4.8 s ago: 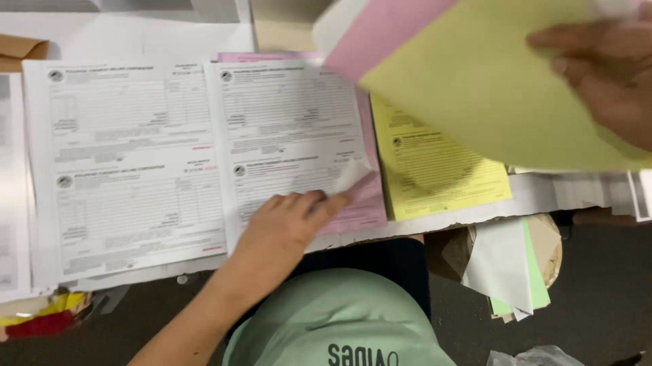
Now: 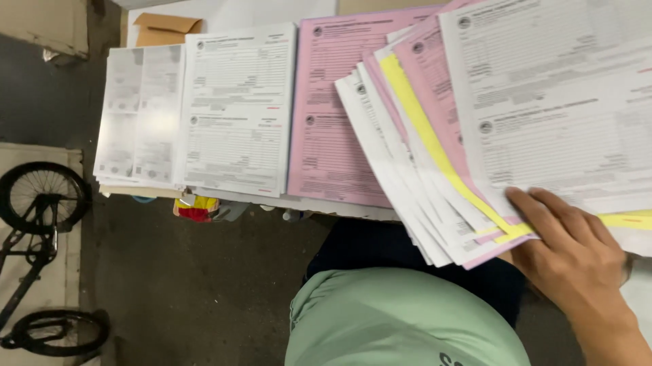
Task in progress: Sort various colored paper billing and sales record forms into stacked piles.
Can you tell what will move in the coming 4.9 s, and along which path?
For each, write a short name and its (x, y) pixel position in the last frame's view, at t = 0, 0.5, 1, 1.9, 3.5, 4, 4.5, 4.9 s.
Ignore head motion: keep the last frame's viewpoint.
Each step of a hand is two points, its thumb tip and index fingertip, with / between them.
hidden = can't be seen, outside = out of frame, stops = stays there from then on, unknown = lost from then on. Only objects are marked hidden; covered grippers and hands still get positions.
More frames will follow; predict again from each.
bundle of white, pink and yellow forms: (509, 127) (501, 142) (532, 108) (509, 83) (401, 96) (393, 124) (388, 149) (379, 97)
right hand: (500, 229)/(528, 228) (516, 248)/(531, 227) (564, 228)/(546, 204) (550, 194)/(559, 178) outside (516, 118)/(559, 85) (458, 187)/(488, 174) (454, 160)/(499, 144)

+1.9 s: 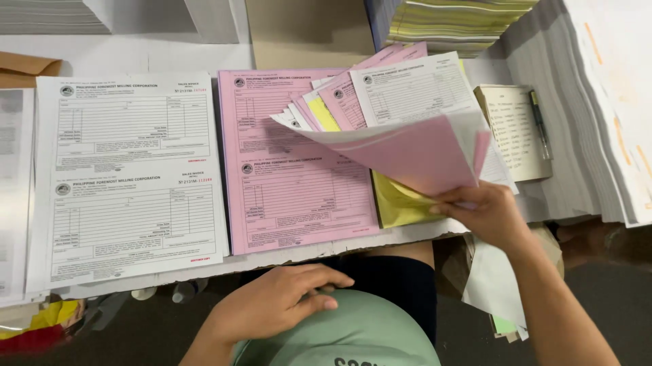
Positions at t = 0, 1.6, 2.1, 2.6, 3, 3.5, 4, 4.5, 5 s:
bundle of white, pink and yellow forms: (397, 132) (367, 136) (356, 160) (382, 177) (371, 135) (379, 131) (351, 139) (379, 147) (407, 155)
left hand: (334, 304)/(344, 283) (263, 130)/(230, 90) (265, 153)/(251, 99) (261, 246)/(201, 220) (245, 207)/(181, 170) (236, 177)/(216, 153) (248, 147)/(236, 102) (250, 201)/(219, 166) (302, 214)/(285, 175)
right hand: (438, 207)/(439, 195) (504, 96)/(496, 81) (432, 153)/(449, 132) (416, 204)/(444, 190) (418, 182)/(448, 168) (446, 161)/(474, 147) (418, 155)/(436, 120) (453, 188)/(454, 204) (442, 222)/(443, 205)

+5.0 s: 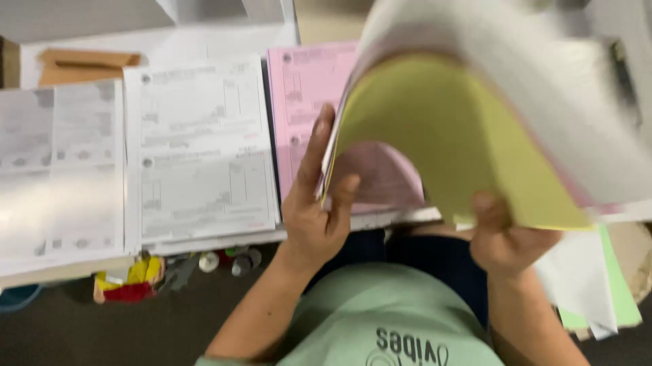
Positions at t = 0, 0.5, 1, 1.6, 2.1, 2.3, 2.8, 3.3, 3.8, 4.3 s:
bundle of white, pink and yellow forms: (458, 117) (439, 132) (444, 121) (466, 92) (460, 124) (459, 118) (460, 137) (414, 87) (402, 82) (374, 87)
left hand: (350, 178)/(335, 138) (313, 162)/(296, 124) (298, 153)/(289, 137) (321, 143)/(319, 128) (321, 158)/(307, 127) (330, 152)/(312, 128) (332, 150)/(328, 139) (278, 71)/(257, 36) (303, 141)/(294, 117) (289, 151)/(277, 134)
right hand: (497, 190)/(499, 173) (510, 189)/(542, 151) (517, 169)/(526, 161) (539, 159)/(547, 149) (545, 167)/(552, 146) (524, 155)/(540, 141) (515, 127)/(543, 90) unknown

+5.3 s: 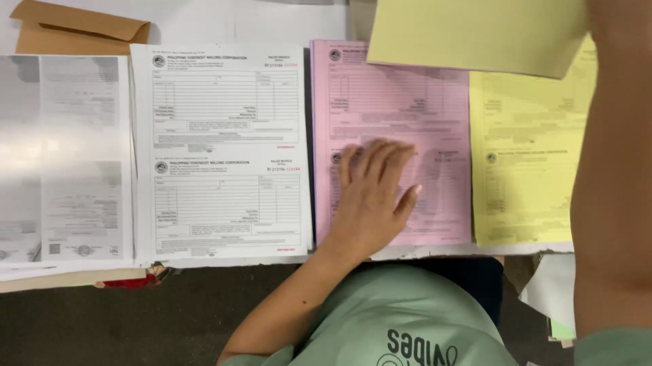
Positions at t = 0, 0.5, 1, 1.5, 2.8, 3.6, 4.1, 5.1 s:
bundle of white, pink and yellow forms: hidden hidden hidden hidden (252, 145) (424, 157) (479, 172) (567, 133)
white invoice sheet: hidden hidden hidden hidden hidden (201, 152) (336, 113) (383, 134)
left hand: (418, 190)/(408, 147) (423, 188)/(421, 158) (424, 192)/(422, 163) (428, 194)/(429, 170) (220, 253)/(220, 231) (154, 237)/(118, 213) (323, 189)/(353, 169) (375, 233)/(370, 221)

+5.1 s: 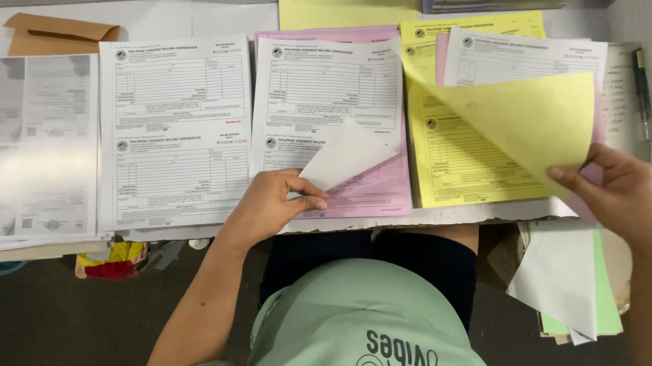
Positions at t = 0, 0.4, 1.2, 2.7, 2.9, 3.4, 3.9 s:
bundle of white, pink and yellow forms: (520, 112) (490, 55) hidden (511, 55) (364, 81) (349, 105) (360, 106)
white invoice sheet: (178, 132) (178, 132) (171, 140) (328, 135) (304, 185) (275, 182) hidden
left hand: (327, 208)/(325, 199) (335, 214)/(349, 196) (223, 232)/(200, 190) (345, 220)/(348, 211) (352, 214)/(356, 203) (348, 208)/(353, 193) (341, 201)/(337, 194)
right hand: (552, 171)/(556, 156) (512, 147)/(485, 106) unknown

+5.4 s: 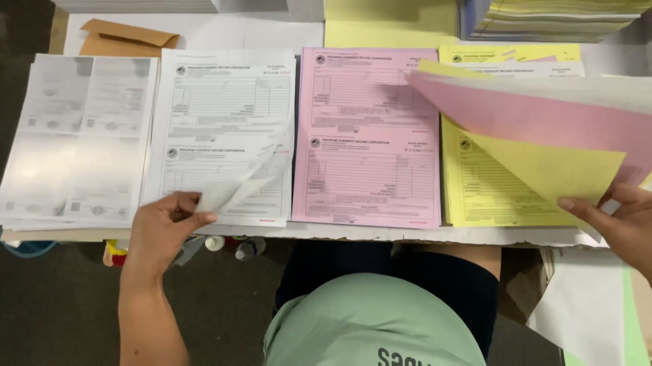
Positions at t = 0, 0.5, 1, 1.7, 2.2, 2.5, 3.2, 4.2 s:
bundle of white, pink and yellow forms: (545, 122) (567, 98) (607, 54) (408, 121) (387, 115) (501, 6) (502, 146) (602, 97)
white invoice sheet: (222, 137) (171, 114) (380, 132) (336, 173) (316, 174) hidden hidden hidden
white invoice sheet: hidden (241, 141) (241, 141) (241, 141) (241, 141) (241, 141) (245, 131) (358, 129)
left hand: (215, 214)/(207, 212) (159, 180)/(108, 160) (372, 220)/(374, 205) (396, 217)/(390, 202) (375, 210)/(383, 194) (269, 233)/(247, 185) (208, 208)/(200, 188) (374, 213)/(369, 208)

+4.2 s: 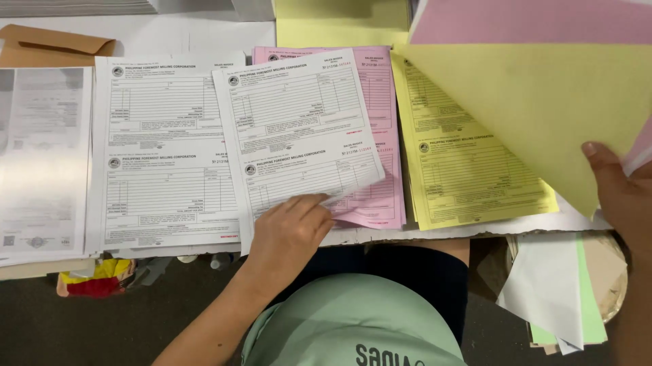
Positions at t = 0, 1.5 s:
bundle of white, pink and yellow forms: (540, 86) (333, 113)
left hand: (330, 221)/(324, 216) (337, 224)/(342, 216)
right hand: (589, 150)/(586, 156) (361, 178)/(356, 165)

